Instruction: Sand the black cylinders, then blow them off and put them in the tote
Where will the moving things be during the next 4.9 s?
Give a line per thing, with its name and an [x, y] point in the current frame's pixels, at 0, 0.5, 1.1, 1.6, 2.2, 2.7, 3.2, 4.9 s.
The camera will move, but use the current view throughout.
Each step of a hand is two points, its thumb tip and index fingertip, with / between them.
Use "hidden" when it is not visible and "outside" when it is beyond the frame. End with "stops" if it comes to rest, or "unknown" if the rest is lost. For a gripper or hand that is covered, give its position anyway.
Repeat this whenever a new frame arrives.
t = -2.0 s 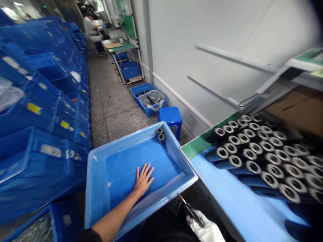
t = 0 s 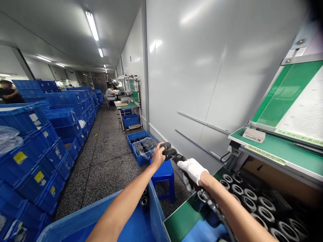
black air blow gun: [181, 162] [185, 161] [186, 232] outside outside outside outside [186, 183]
pair of black cylinders: [168, 151] [151, 162] [127, 179] [145, 221] [148, 218] stops
pair of black cylinders: outside outside outside outside outside outside outside [168, 161]
right hand: [181, 156]/[181, 169] [180, 159]/[178, 175] [187, 226]/outside outside outside outside outside [183, 186]/[184, 193]

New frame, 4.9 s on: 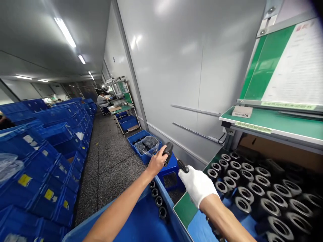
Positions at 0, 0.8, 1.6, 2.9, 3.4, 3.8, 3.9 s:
black air blow gun: [184, 168] hidden [173, 156] [166, 165] [171, 184] [203, 234] [202, 234]
pair of black cylinders: [167, 153] [155, 140] [148, 140] [138, 145] [142, 168] [154, 240] [158, 239]
left hand: [161, 160]/[169, 158] [153, 142]/[152, 140] [147, 143]/[145, 141] [134, 155]/[138, 156] [136, 174]/[142, 170] outside outside

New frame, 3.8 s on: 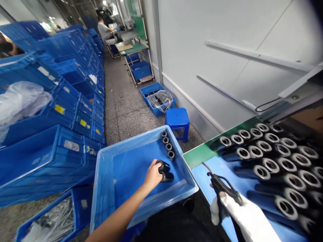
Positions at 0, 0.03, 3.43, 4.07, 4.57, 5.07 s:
black air blow gun: [221, 188] [220, 188] outside outside [228, 132] [220, 115]
pair of black cylinders: [165, 171] [168, 172] [178, 167] stops
pair of black cylinders: [225, 143] [225, 143] [225, 143] [229, 145] [200, 106] [190, 94]
left hand: [160, 175]/[163, 173] [162, 175]/[166, 173] [227, 142]/[235, 139] [224, 142]/[233, 143] [196, 108]/[205, 104] [185, 97]/[192, 96]
right hand: [217, 192]/[218, 219] [215, 191]/[217, 219] outside outside [223, 134]/[217, 142] [215, 116]/[208, 127]

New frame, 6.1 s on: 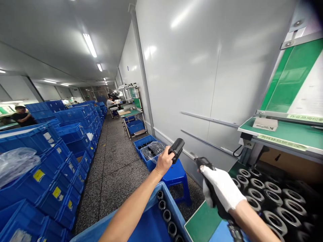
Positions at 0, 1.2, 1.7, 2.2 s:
black air blow gun: [204, 167] hidden hidden outside
pair of black cylinders: [176, 150] [144, 189] outside outside
left hand: [168, 157]/[173, 157] [142, 199]/[140, 191] outside outside

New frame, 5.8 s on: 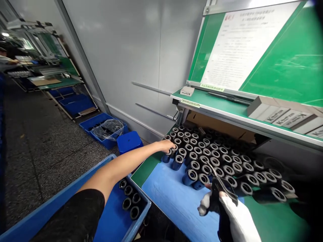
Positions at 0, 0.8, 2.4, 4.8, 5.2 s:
black air blow gun: [219, 192] [114, 137] [111, 144] [215, 181] [221, 192]
pair of black cylinders: [169, 154] [111, 129] hidden [115, 196] [115, 196]
left hand: [173, 151]/[172, 148] [104, 139]/[111, 133] unknown
right hand: [217, 191]/[206, 193] [112, 140]/[118, 146] [110, 142]/[119, 158] [217, 181]/[207, 191] [222, 191]/[206, 189]

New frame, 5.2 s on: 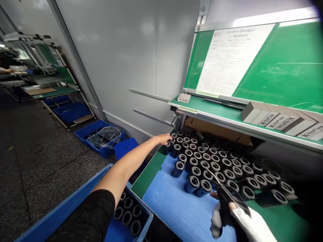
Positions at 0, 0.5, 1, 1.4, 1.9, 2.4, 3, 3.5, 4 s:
black air blow gun: [226, 199] [173, 163] [161, 148] [151, 137] [138, 159] [147, 144] [136, 152] [156, 174] [153, 184]
pair of black cylinders: [167, 146] [149, 138] [121, 145] [129, 143] [125, 144] [122, 145] [110, 153] [69, 201] [104, 194]
left hand: [166, 144]/[173, 142] [147, 142]/[151, 138] [120, 151]/[122, 146] [121, 154]/[127, 151] [119, 152]/[126, 147] [120, 153]/[121, 145] [112, 155]/[114, 153] [69, 207]/[68, 199] [108, 196]/[106, 190]
right hand: [227, 198]/[210, 196] [170, 165]/[170, 174] unknown

